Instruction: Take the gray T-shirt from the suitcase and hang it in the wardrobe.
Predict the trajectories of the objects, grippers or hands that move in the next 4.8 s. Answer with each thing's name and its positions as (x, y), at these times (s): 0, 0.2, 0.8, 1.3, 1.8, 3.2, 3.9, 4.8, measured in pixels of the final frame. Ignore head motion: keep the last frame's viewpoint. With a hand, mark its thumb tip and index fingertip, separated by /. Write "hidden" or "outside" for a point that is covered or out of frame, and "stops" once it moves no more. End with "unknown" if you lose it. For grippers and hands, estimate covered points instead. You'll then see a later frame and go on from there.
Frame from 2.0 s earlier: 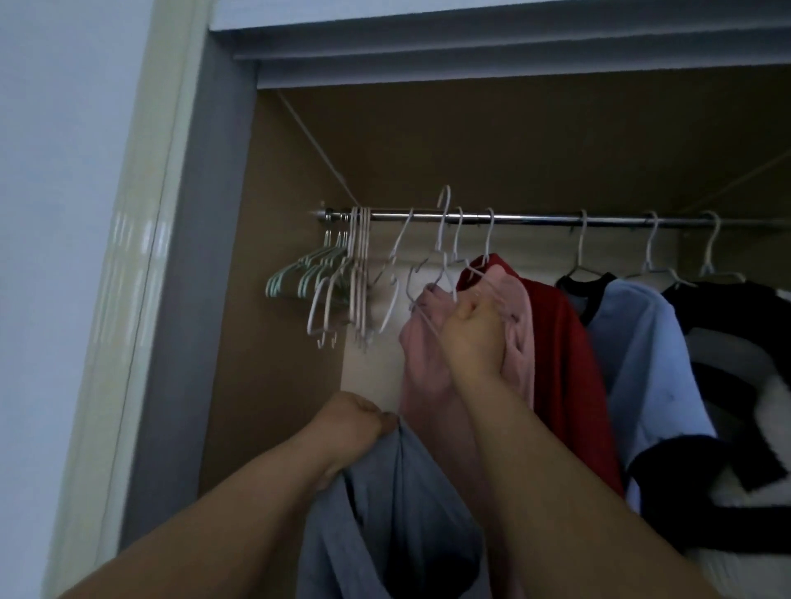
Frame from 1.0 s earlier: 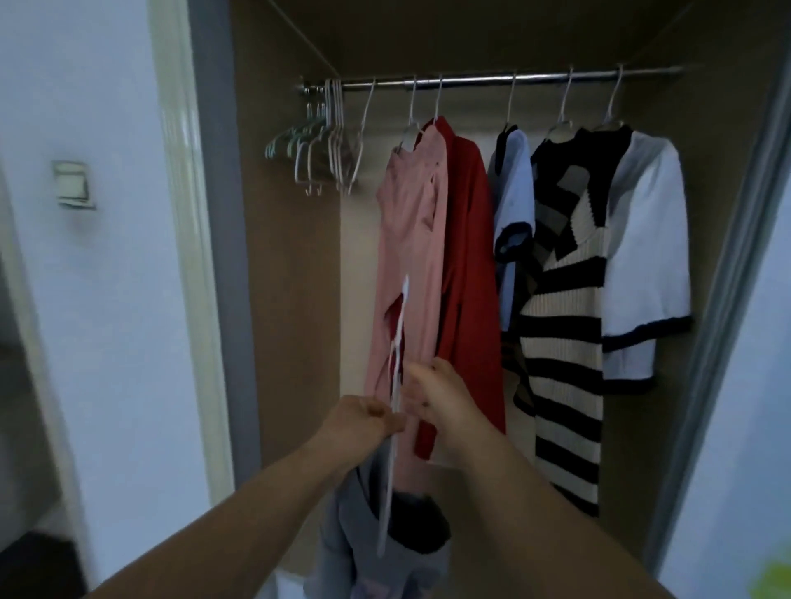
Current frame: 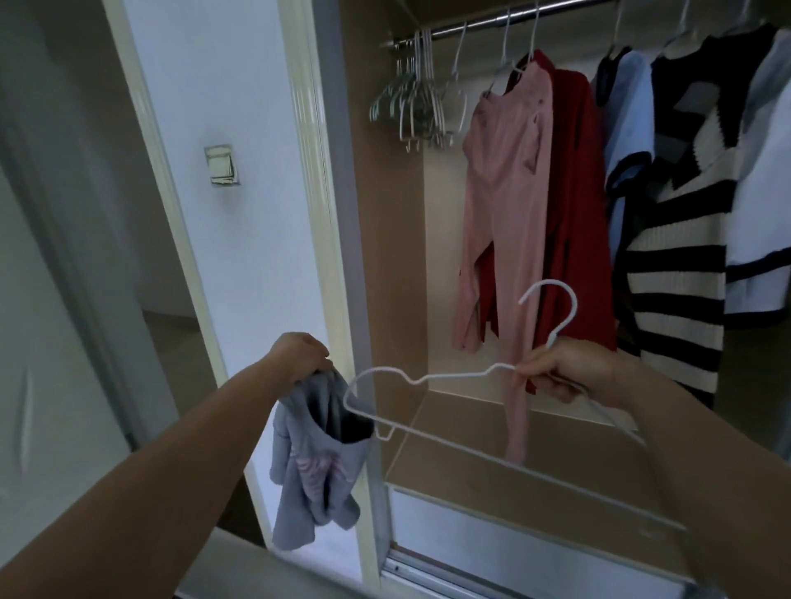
gray printed T-shirt: (319, 463) (323, 455) (387, 471) (459, 409) (470, 425) (429, 434) (375, 401) (423, 390)
white clothes hanger: (519, 414) (477, 392) (465, 387) (516, 348) (581, 361) (501, 335) (419, 272) (382, 263)
left hand: (330, 364)/(329, 357) (354, 358)/(349, 346) (433, 322)/(408, 288) (461, 405)/(414, 374) (330, 285)/(335, 296) (500, 293)/(485, 299) (403, 230)/(407, 234) (369, 259)/(377, 260)
right hand: (517, 374)/(517, 392) (474, 360)/(469, 373) (440, 357)/(435, 355) (499, 306)/(510, 310) (548, 334)/(572, 357) (510, 278)/(512, 276) (457, 427)/(456, 412) (581, 268)/(560, 260)

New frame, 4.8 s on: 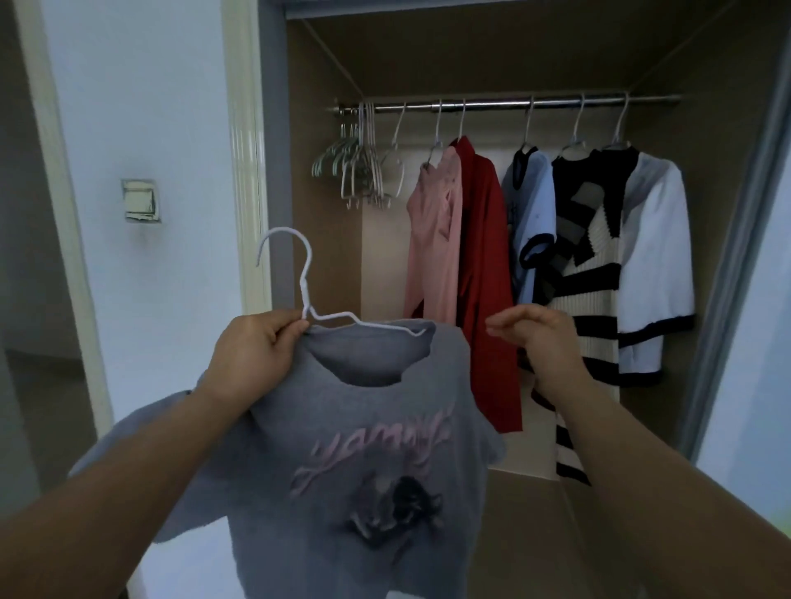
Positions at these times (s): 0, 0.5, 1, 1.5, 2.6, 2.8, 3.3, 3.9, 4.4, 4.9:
gray printed T-shirt: (352, 463) (342, 472) (374, 466) (376, 474) (370, 472) (378, 456) (419, 372) (450, 242) (431, 212) (434, 226)
white clothes hanger: (315, 324) (342, 347) (389, 311) (392, 324) (340, 327) (359, 312) (409, 235) (442, 148) (425, 123) (436, 143)
left hand: (301, 319)/(310, 320) (323, 331)/(337, 328) (244, 320)/(255, 336) (307, 336)/(314, 341) (310, 315)/(306, 324) (330, 305)/(326, 320) (423, 257)/(431, 249) (424, 201)/(431, 188) (419, 192)/(423, 165) (395, 191)/(399, 181)
right hand: (505, 336)/(487, 329) (410, 322)/(401, 335) (461, 322)/(471, 344) (462, 339)/(459, 352) (442, 375)/(431, 356) (433, 408)/(415, 391) (435, 291)/(420, 286) (453, 172)/(449, 173) (430, 141)/(428, 146) (445, 152)/(447, 154)

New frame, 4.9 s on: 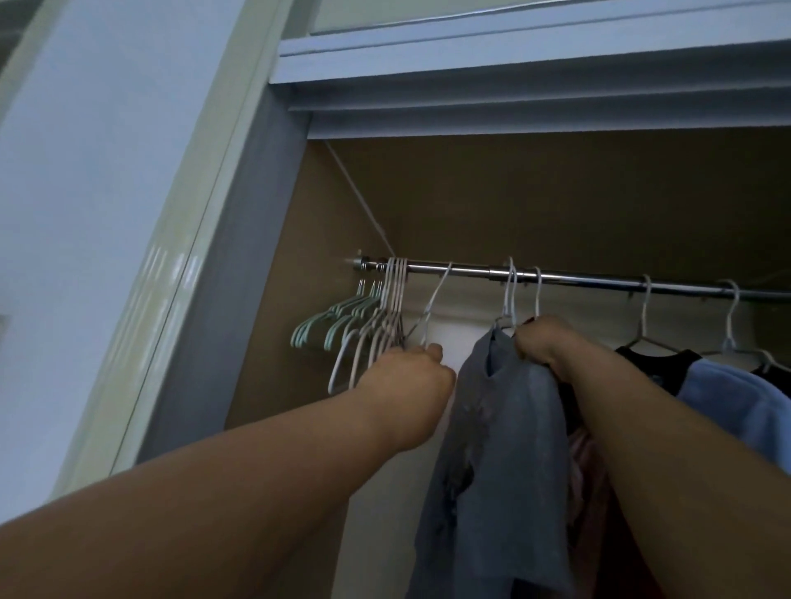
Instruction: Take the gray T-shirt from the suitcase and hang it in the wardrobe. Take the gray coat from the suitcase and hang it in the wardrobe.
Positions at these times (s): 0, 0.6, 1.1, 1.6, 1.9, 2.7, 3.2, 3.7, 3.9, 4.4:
gray printed T-shirt: (501, 469) (540, 471) (517, 498) outside outside hidden hidden hidden hidden hidden
white clothes hanger: (504, 319) (528, 326) (524, 302) (560, 339) hidden hidden hidden hidden hidden hidden
left hand: (432, 394)/(442, 376) (475, 374)/(476, 348) (453, 394)/(471, 334) (374, 592)/(391, 472) unknown
right hand: (519, 334)/(518, 337) (541, 347)/(550, 350) (509, 358)/(512, 307) (485, 483)/(491, 411) unknown

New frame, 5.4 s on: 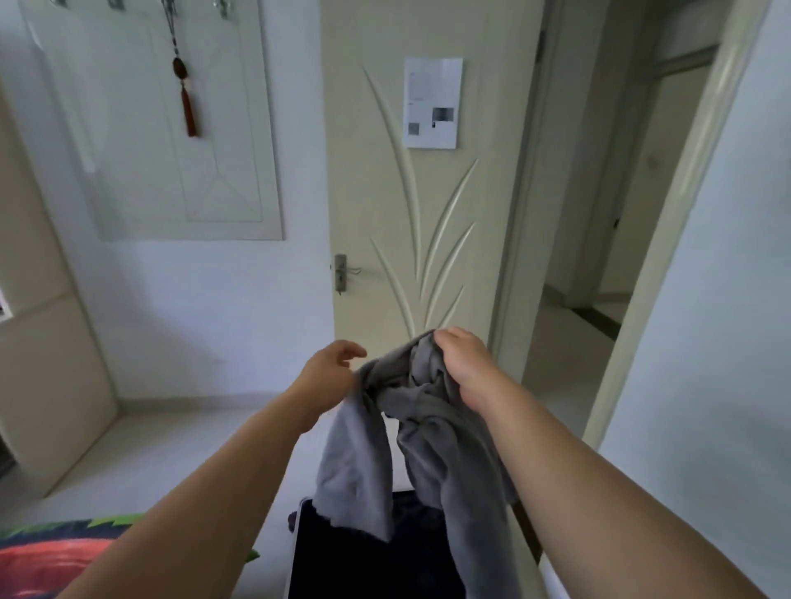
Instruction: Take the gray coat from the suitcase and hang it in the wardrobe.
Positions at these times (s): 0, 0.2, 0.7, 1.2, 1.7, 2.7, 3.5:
gray zip-up coat: (420, 451) (424, 469) (362, 465) (374, 476) (420, 490) (364, 440) outside
left hand: (359, 375)/(369, 355) (424, 368)/(417, 357) (402, 349)/(408, 348) (386, 378)/(389, 364) (377, 338)/(385, 342) (351, 244)/(334, 265) outside
right hand: (438, 334)/(429, 345) (405, 328)/(403, 341) (421, 439)/(410, 432) (365, 332)/(371, 331) (465, 337)/(456, 350) (427, 398)/(410, 399) outside

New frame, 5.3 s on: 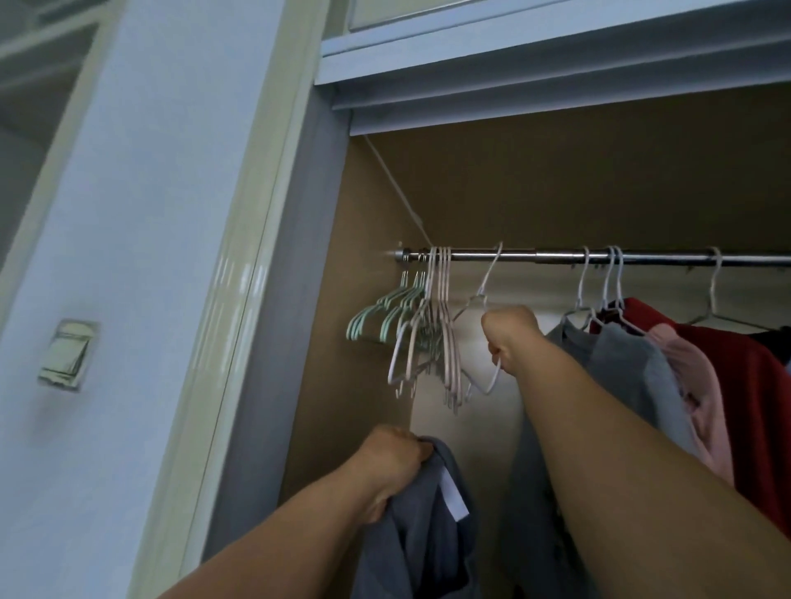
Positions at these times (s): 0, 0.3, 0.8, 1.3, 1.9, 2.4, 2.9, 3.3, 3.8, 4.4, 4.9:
gray zip-up coat: (420, 525) (439, 551) outside hidden hidden hidden hidden hidden hidden hidden hidden
white clothes hanger: (480, 321) (519, 323) (514, 597) hidden hidden hidden hidden hidden hidden hidden hidden
left hand: (426, 445)/(431, 457) (444, 464)/(450, 480) outside outside unknown
right hand: (491, 328)/(482, 329) (528, 328)/(524, 330) outside outside unknown

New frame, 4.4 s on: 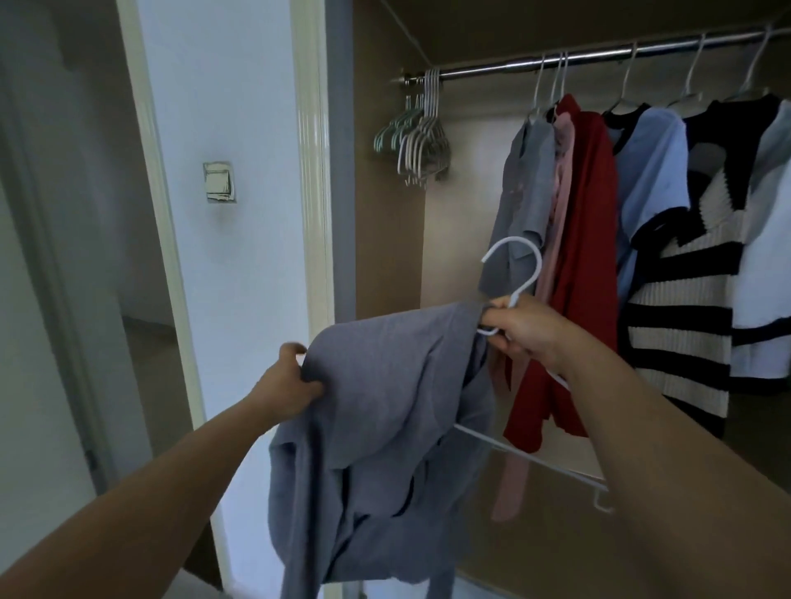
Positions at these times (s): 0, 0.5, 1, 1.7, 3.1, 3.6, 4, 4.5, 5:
gray zip-up coat: (377, 445) (400, 448) (431, 447) (416, 461) (328, 422) (340, 419) (367, 402) (346, 402) (334, 418)
white clothes hanger: (501, 377) (532, 379) (543, 380) (501, 379) (367, 290) (355, 280) (346, 264) (325, 258) (329, 290)
left hand: (332, 385)/(306, 349) (315, 335)/(317, 337) (329, 331)/(336, 344) (485, 343)/(466, 350) (326, 271)/(325, 287) (310, 276)/(314, 281) (307, 276)/(310, 296) (297, 259)/(295, 285) (314, 289)/(290, 316)
right hand: (473, 319)/(494, 337) (504, 317)/(531, 338) (512, 321)/(541, 336) (487, 320)/(493, 330) (477, 406)/(459, 382) (512, 363)/(490, 357) (494, 312)/(514, 258) (483, 342)/(478, 284) (467, 299)/(457, 267)

